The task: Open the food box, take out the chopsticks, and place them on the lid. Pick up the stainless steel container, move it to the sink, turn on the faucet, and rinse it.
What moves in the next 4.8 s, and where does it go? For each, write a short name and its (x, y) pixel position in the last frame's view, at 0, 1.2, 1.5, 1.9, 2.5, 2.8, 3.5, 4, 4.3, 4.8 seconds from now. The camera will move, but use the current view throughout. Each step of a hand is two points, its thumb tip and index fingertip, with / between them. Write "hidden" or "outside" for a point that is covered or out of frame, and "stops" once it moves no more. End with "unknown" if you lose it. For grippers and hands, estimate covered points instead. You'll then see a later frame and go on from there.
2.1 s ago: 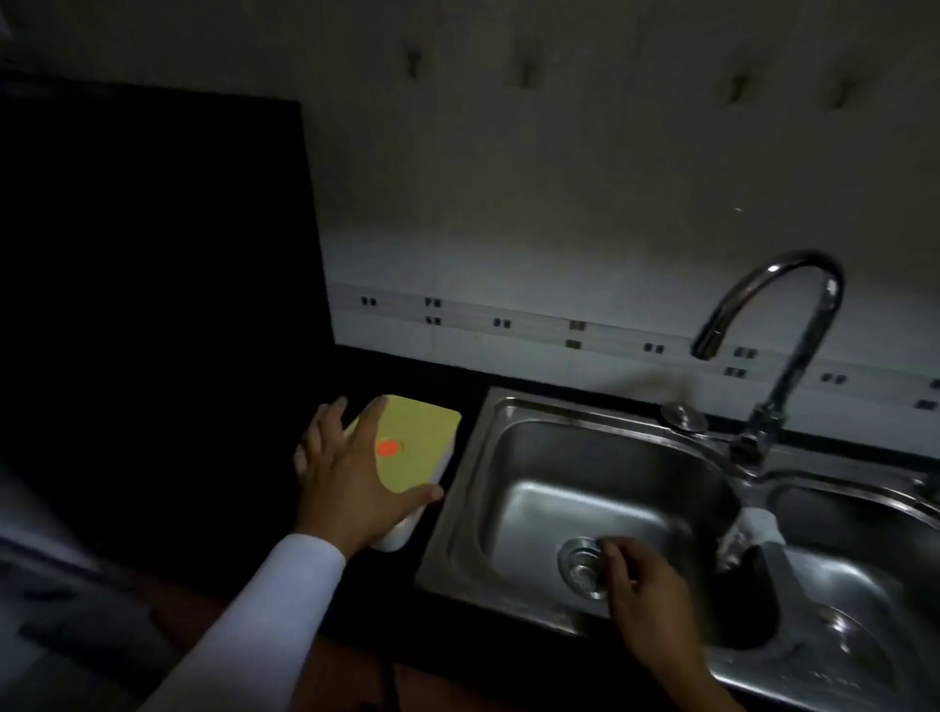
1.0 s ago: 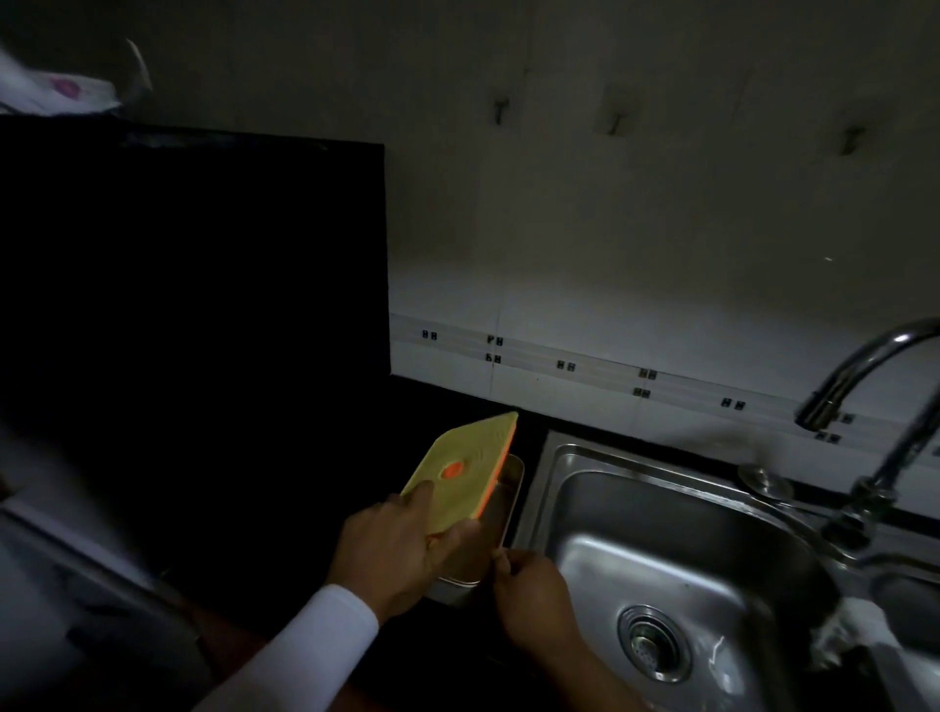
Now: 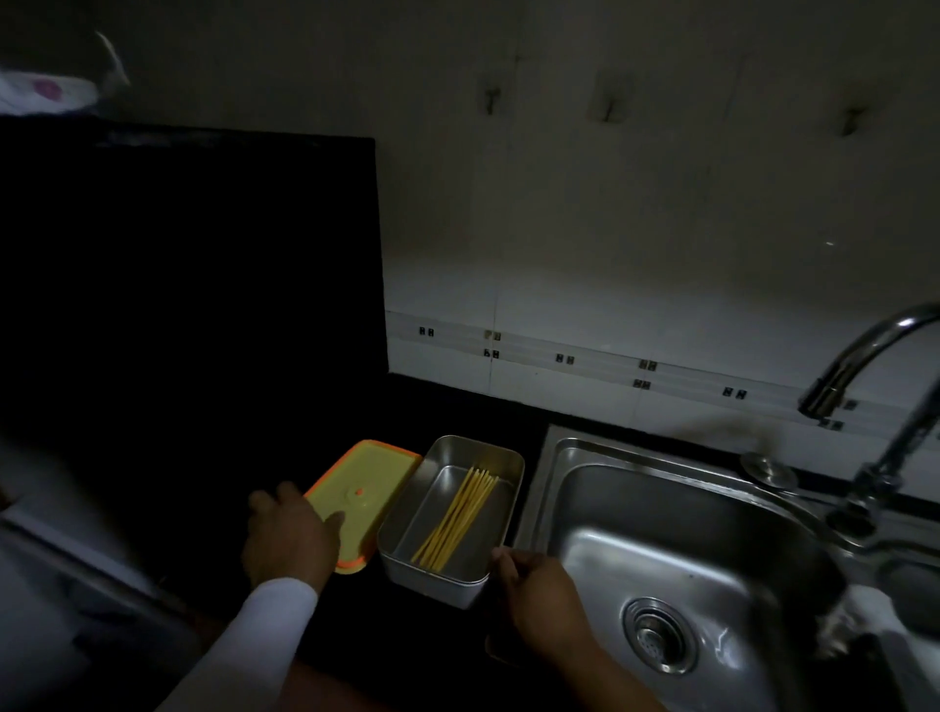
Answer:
bunch of wooden chopsticks: (457, 518) (449, 467) (359, 482) (364, 495) (366, 492) (364, 513) stops
stainless steel container: (452, 514) (452, 514) (452, 514) (452, 514) (452, 514) (455, 516) (501, 511) (527, 502) (606, 455) (814, 510)
left hand: (344, 522)/(292, 506) (438, 492)/(429, 471) (353, 521)/(336, 504) (379, 513)/(345, 503) (367, 500)/(361, 497) (486, 568)/(474, 568) (490, 571)/(478, 561) (468, 565)/(476, 574) (481, 507)/(489, 510) (667, 532)/(599, 479)
right hand: (497, 546)/(497, 594) (494, 551)/(501, 593) (497, 554)/(501, 595) (495, 554)/(492, 591) (494, 547)/(493, 592) (500, 555)/(502, 600) (485, 591)/(488, 579) (490, 555)/(502, 542) (513, 536)/(492, 556) (698, 584)/(680, 574)

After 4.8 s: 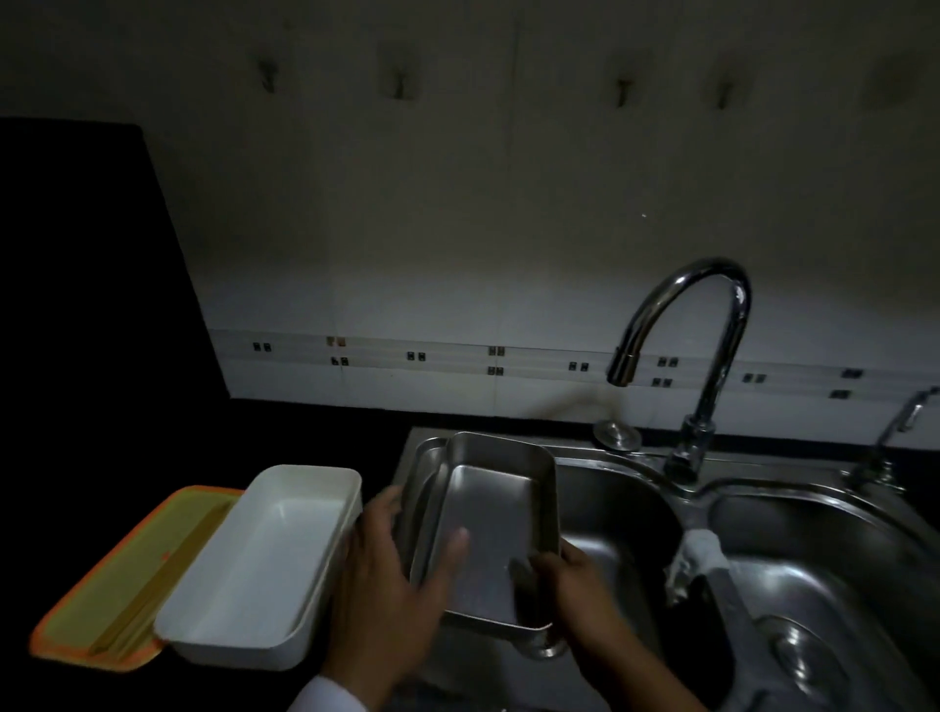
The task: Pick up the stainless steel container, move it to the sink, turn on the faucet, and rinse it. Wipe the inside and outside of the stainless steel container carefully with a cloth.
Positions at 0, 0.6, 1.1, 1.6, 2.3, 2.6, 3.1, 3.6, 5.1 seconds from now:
stainless steel container: (488, 531) (570, 498) (559, 494) (564, 504) (559, 505) (557, 496) (570, 515) (575, 516) (591, 534)
white cloth: (695, 559) (695, 559) (695, 559) (695, 559) (695, 559) (689, 557) (584, 488) (557, 505) (579, 491)
left hand: (470, 541)/(417, 491) (525, 501)/(532, 495) (513, 503)/(526, 495) (523, 505)/(532, 500) (520, 508)/(528, 507) (529, 514)/(527, 507) (554, 540)/(539, 526) (547, 546)/(544, 526) (566, 528)/(553, 491)
right hand: (534, 576)/(514, 572) (676, 443)/(661, 462) (669, 454)/(664, 470) (668, 456)/(663, 471) (665, 471)/(683, 521) (691, 565)/(696, 552) (613, 477)/(613, 474) (551, 564)/(545, 503) (576, 527)/(597, 494)

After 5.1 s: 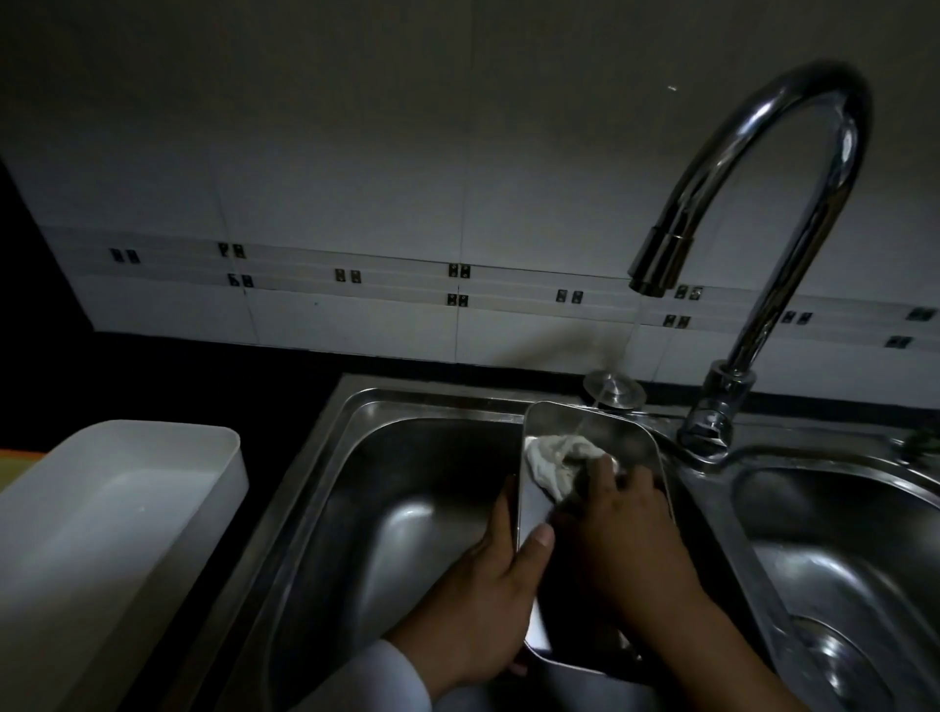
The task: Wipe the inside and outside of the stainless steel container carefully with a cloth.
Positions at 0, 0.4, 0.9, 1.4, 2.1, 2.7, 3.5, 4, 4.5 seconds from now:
stainless steel container: (593, 539) (595, 511) (535, 465) (592, 522) (535, 431) (526, 437) (535, 456) (532, 423) (509, 489)
white cloth: (566, 462) (528, 469) (517, 555) (552, 471) (512, 510) (515, 530) (527, 566) (522, 525) (516, 500)
left hand: (549, 521)/(531, 463) (530, 498)/(525, 454) (501, 468)/(469, 415) (536, 502)/(536, 446) (490, 459)/(456, 394) (499, 462)/(452, 390) (510, 478)/(467, 409) (510, 473)/(468, 416) (453, 447)/(446, 405)
right hand: (560, 512)/(590, 467) (522, 494)/(519, 439) (528, 540)/(549, 529) (538, 529)/(551, 423) (502, 526)/(514, 491) (518, 524)/(533, 529) (536, 541)/(549, 560) (533, 488)/(534, 497) (529, 524)/(524, 485)

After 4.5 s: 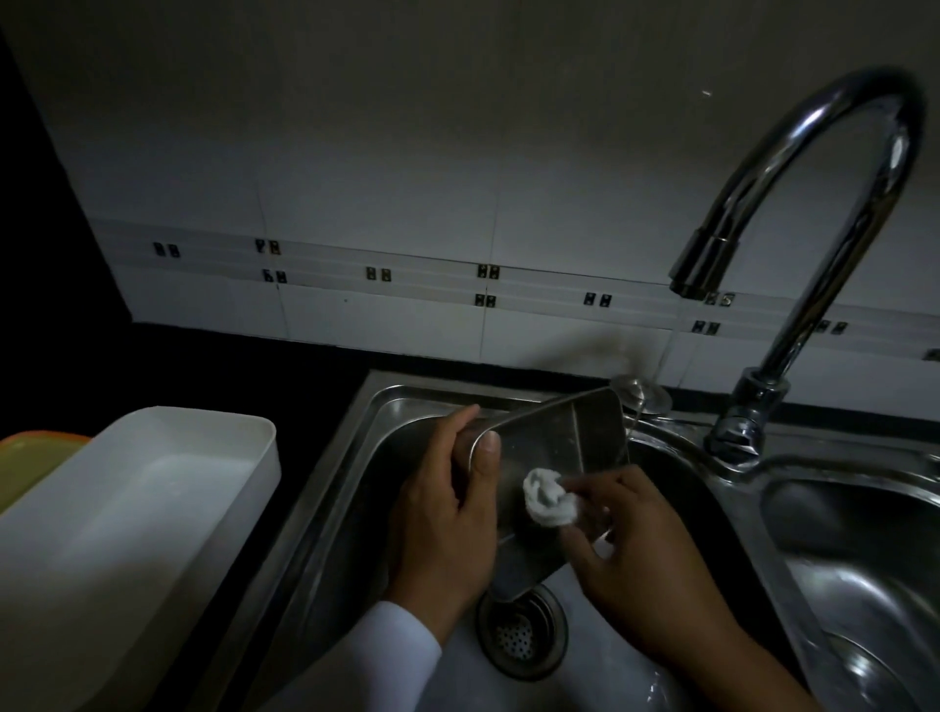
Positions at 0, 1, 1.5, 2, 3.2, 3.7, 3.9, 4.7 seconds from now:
stainless steel container: (540, 487) (549, 490) (550, 500) (539, 498) (528, 428) (527, 459) (523, 456) (524, 478)
white cloth: (549, 498) (524, 526) (563, 520) (557, 527) (558, 529) (547, 524) (535, 540) (551, 530)
left hand: (487, 444)/(478, 402) (490, 444)/(484, 415) (500, 445)/(491, 419) (485, 429)/(484, 420) (517, 448)/(494, 419) (525, 463)/(503, 455) (515, 460)/(498, 449) (520, 455)/(504, 450)
right hand: (558, 524)/(554, 485) (529, 545)/(520, 519) (568, 529)/(562, 519) (572, 539)/(559, 522) (570, 517)/(599, 542) (563, 546)/(546, 509) (539, 568)/(527, 518) (546, 534)/(554, 516)

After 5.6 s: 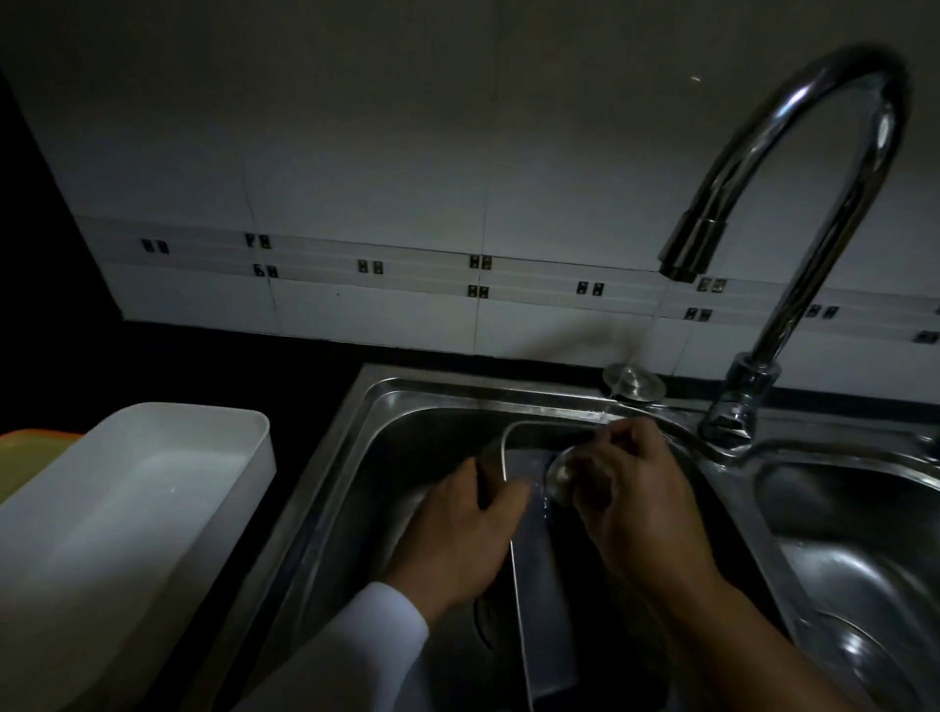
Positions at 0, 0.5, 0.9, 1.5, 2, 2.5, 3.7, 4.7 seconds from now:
stainless steel container: (580, 565) (557, 558) (580, 540) (555, 515) (550, 524) (535, 515) (520, 518) (549, 532)
white cloth: (566, 476) (648, 577) (646, 561) (644, 539) (593, 456) (606, 449) (544, 443) (650, 429)
left hand: (523, 475)/(516, 489) (489, 427)/(488, 456) (570, 505)/(534, 454) (541, 479)/(531, 499) (517, 473)/(507, 495) (499, 443)/(513, 469) (493, 426)/(508, 462) (510, 449)/(519, 494)
right hand: (568, 497)/(567, 466) (595, 507)/(626, 558) unknown

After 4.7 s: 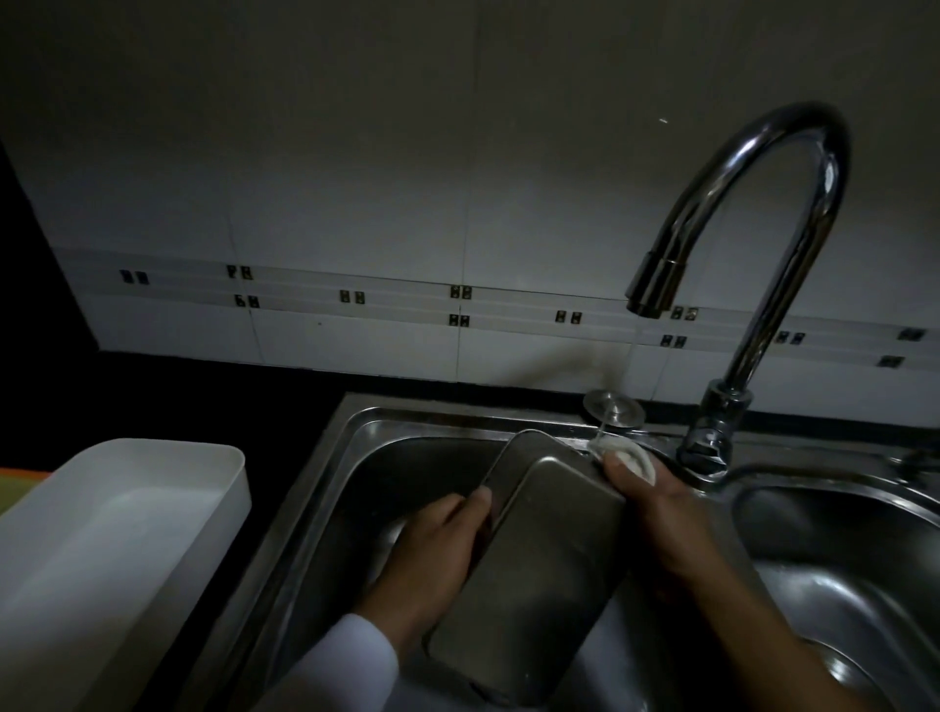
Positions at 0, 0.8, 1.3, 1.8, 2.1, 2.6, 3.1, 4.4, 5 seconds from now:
stainless steel container: (529, 565) (515, 541) (512, 541) (504, 492) (526, 552) (521, 557) (515, 546) (502, 529) (531, 516)
white cloth: (627, 458) (604, 460) (598, 456) (587, 452) (598, 487) (578, 475) (598, 468) (518, 483) (462, 533)
left hand: (489, 481)/(499, 526) (531, 507)/(493, 522) (514, 479)/(482, 508) (416, 431)/(474, 445) (470, 452)/(474, 449) (461, 472)/(467, 513) (444, 466)/(453, 503) (409, 494)/(432, 498) (404, 491)/(431, 508)
right hand: (607, 452)/(593, 441) (599, 451)/(584, 457) (601, 453)/(574, 440) (592, 458)/(557, 460) (570, 477)/(579, 504) (576, 473)/(565, 459) (594, 458)/(577, 462) (524, 506)/(505, 457) (473, 543)/(441, 491)

